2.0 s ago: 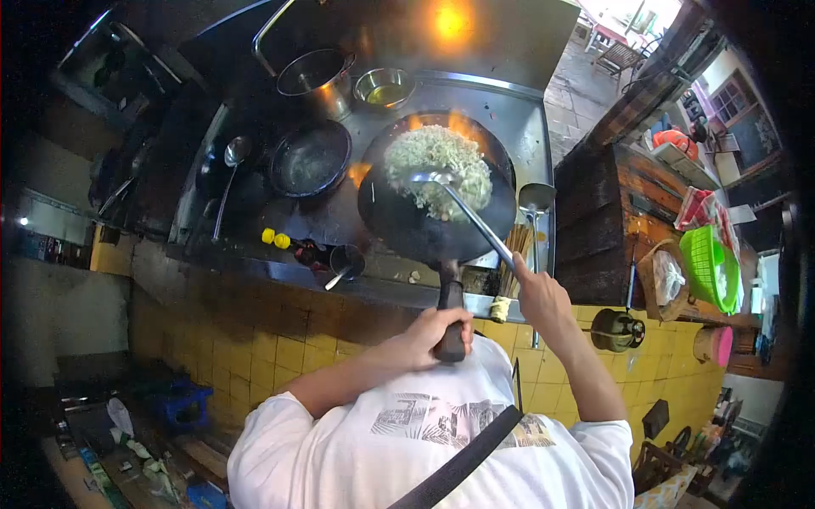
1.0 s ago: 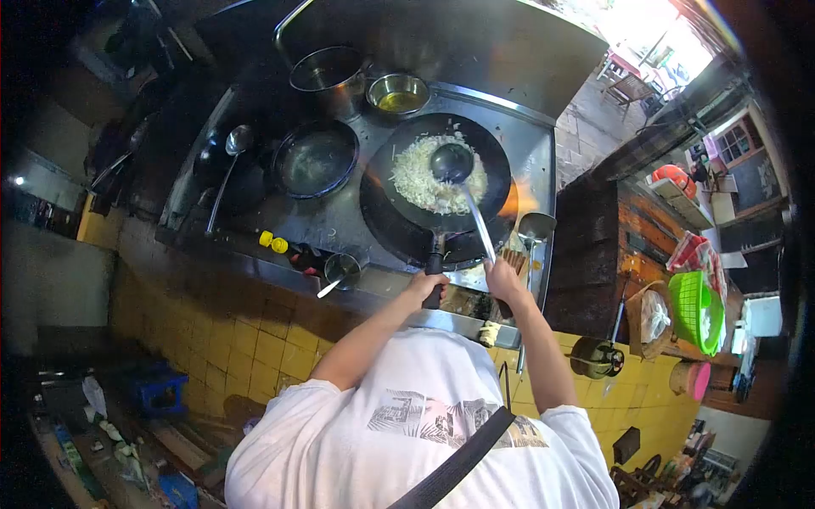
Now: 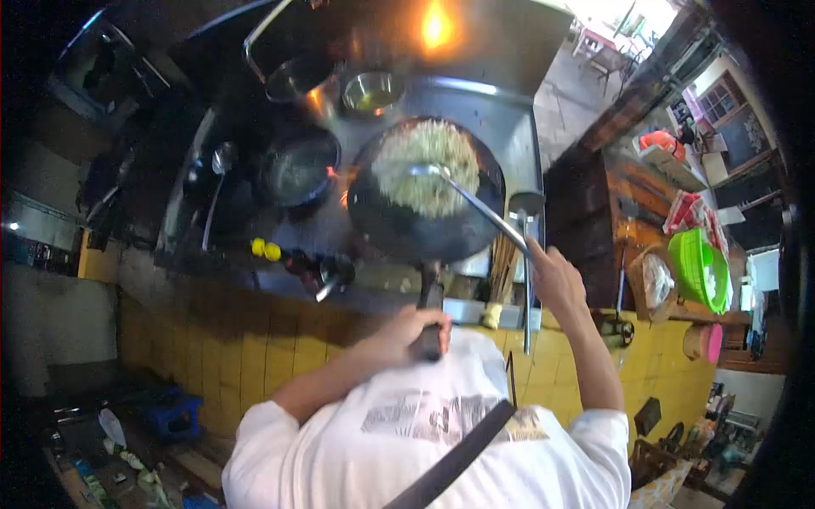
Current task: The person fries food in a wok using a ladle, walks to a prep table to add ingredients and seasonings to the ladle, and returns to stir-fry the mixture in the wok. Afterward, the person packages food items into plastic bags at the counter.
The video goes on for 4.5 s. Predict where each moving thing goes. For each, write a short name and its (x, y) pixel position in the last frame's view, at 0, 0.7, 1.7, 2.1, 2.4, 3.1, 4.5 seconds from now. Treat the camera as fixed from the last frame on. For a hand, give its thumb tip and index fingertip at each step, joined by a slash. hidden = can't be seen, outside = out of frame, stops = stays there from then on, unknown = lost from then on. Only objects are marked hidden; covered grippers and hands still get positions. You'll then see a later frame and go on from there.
black wok with handle: (425, 191) (416, 167) (424, 182) (422, 163) (424, 164) (442, 194) (408, 186)
long steel ladle with dark grip: (484, 211) (455, 207) (487, 203) (462, 193) (457, 212) (488, 238) (453, 244)
fried rice: (427, 167) (415, 171) (425, 163) (421, 165) (421, 165) (441, 192) (411, 200)
left hand: (449, 315)/(445, 321) (437, 264)/(434, 269) (448, 299)/(443, 307) (432, 262)/(429, 266) (442, 264)/(440, 269) (450, 264)/(448, 276) (428, 267)/(425, 274)
right hand: (541, 271)/(534, 239) (478, 254)/(489, 263) (546, 264)/(538, 231) (481, 238)/(491, 238) (487, 261)/(497, 267) (549, 289)/(534, 255) (515, 317)/(514, 289)

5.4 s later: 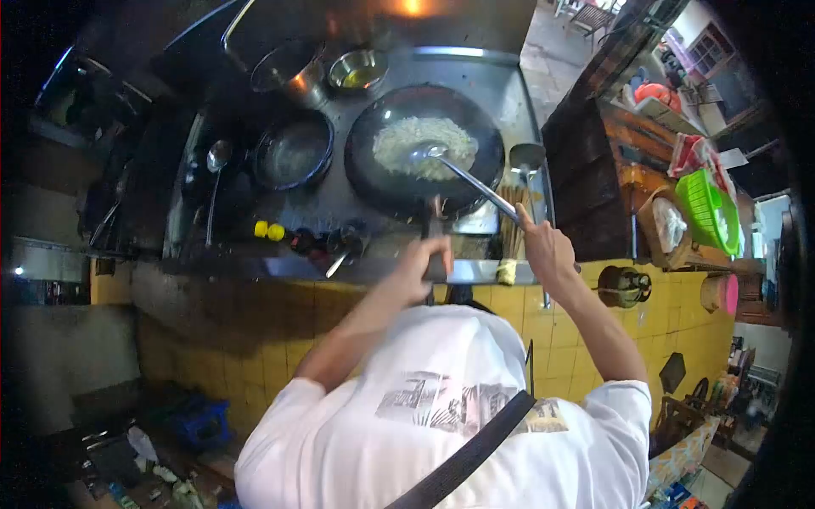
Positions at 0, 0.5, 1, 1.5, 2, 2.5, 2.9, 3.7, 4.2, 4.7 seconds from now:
black wok with handle: (424, 153) (423, 129) stops
long steel ladle with dark grip: (481, 188) (468, 159) (433, 86) (437, 98) (433, 85) (409, 71) (422, 81) (424, 90) (413, 79) (414, 80)
fried rice: (424, 146) (417, 128) (400, 117) (387, 123) (383, 127) (379, 117) (398, 118) (377, 139) (378, 137) (384, 131)
left hand: (446, 241)/(445, 254) (446, 223)/(445, 224) (401, 270)/(395, 256) (391, 282)/(383, 270) (393, 295)/(385, 277) (388, 277)/(382, 268) (403, 269)/(398, 262) (392, 305)/(384, 300) (386, 301)/(378, 296) (394, 289)/(388, 283)
right hand: (538, 237)/(528, 210) (493, 207)/(499, 206) (458, 37)/(451, 53) (439, 14)/(437, 36) (427, 16)/(431, 35) outside/(416, 19) (409, 29)/(414, 43) (445, 4)/(441, 22) outside/(410, 11) (394, 12)/(397, 28)

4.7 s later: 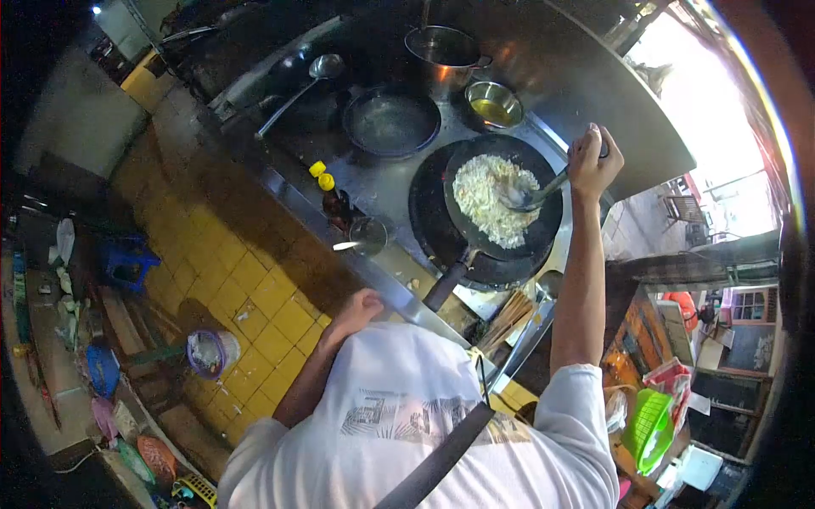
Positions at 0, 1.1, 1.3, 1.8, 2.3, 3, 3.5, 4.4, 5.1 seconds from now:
long steel ladle with dark grip: (553, 186) (559, 180) (562, 171) (548, 165) (559, 148) (557, 174) (552, 164) (556, 180) (540, 177)
left hand: (381, 307)/(378, 296) (376, 291)/(373, 284) (380, 287)/(377, 280) (381, 284)/(379, 277) (387, 280)/(385, 271) (391, 280)/(388, 274) (397, 283)/(393, 275) (395, 285)/(392, 276) (388, 290)/(386, 280)
right hand: (592, 125)/(581, 136) (617, 140)/(602, 147) (616, 136)/(602, 144) (581, 121)/(572, 138) (605, 92)/(591, 102) (591, 109)/(581, 125) (588, 100)/(578, 113) (592, 108)/(583, 125) (606, 121)/(591, 125)

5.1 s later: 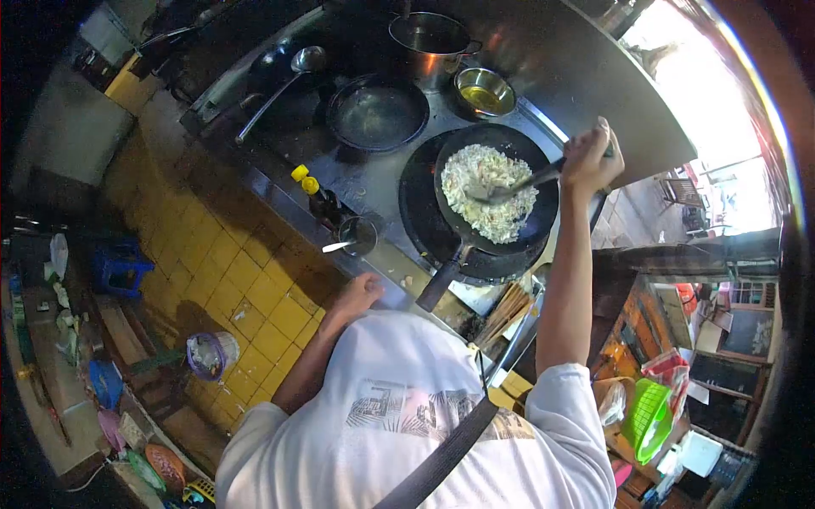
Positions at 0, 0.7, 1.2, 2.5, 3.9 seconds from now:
long steel ladle with dark grip: (536, 178) (527, 191) (527, 208) (527, 244) (518, 371)
fried rice: (486, 192) (486, 201) (486, 206) (491, 204) (503, 221)
left hand: (380, 292)/(377, 281) (374, 299)/(373, 289) (363, 309)/(361, 299) (373, 311)/(373, 298) (416, 331)/(423, 320)
right hand: (608, 118)/(592, 122) (595, 118)/(576, 129) (579, 148)/(567, 160) (547, 321)/(553, 292) (461, 443)/(479, 423)

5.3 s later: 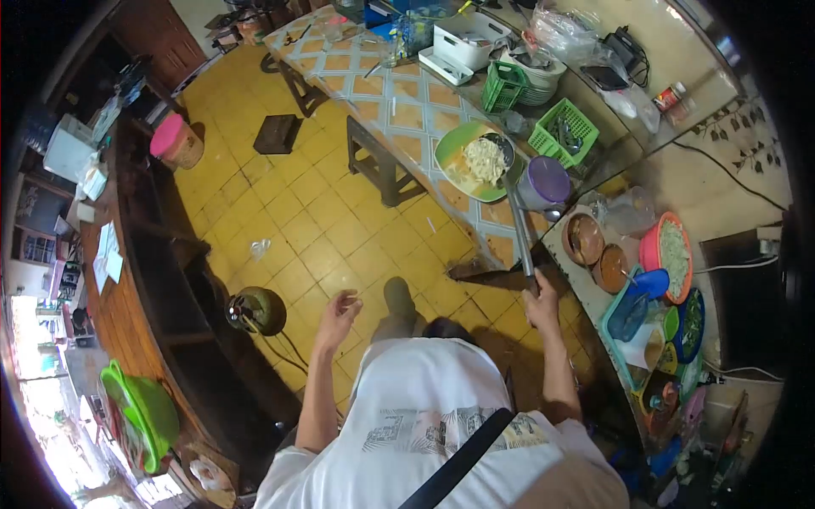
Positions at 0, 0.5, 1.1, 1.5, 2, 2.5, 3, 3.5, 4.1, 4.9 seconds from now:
long steel ladle with dark grip: (517, 216) (533, 193) (533, 176) (545, 162) (538, 149) (491, 145) (480, 184) (479, 179) (482, 175) (462, 193)
left hand: (360, 302)/(356, 292) (418, 201)/(415, 197) (464, 138)/(466, 136) (467, 137)/(472, 136) (478, 136)/(475, 128) (466, 169)/(456, 161) (514, 146)/(513, 146) (511, 154)/(509, 154) (505, 145)/(509, 144) (499, 128)/(494, 123)
right hand: (526, 296)/(535, 271) (546, 275)/(555, 246) (545, 261)/(555, 240) (557, 244)/(567, 224) (561, 225)/(568, 205) (536, 226)/(537, 203) (537, 241)/(530, 213) (534, 236)/(526, 212) (534, 236)/(527, 209) (525, 237)/(515, 216)

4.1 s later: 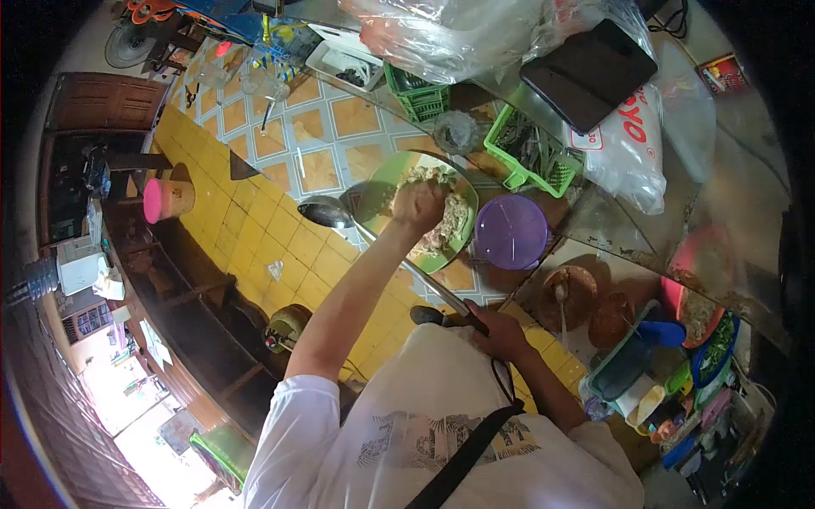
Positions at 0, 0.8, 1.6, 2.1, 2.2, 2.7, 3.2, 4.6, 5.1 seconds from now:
long steel ladle with dark grip: (405, 262) (384, 293) (344, 497) outside outside outside outside (356, 495) (448, 379)
left hand: (437, 195)/(445, 186) (383, 246)/(375, 234) outside (553, 464)/(551, 463) (580, 480)/(576, 481) outside outside (413, 483)/(411, 482) (395, 478)/(395, 476)
right hand: (477, 334)/(468, 300) (464, 337)/(453, 310) (384, 484)/(363, 482) outside outside outside outside outside/(407, 500) (476, 407)/(478, 388)

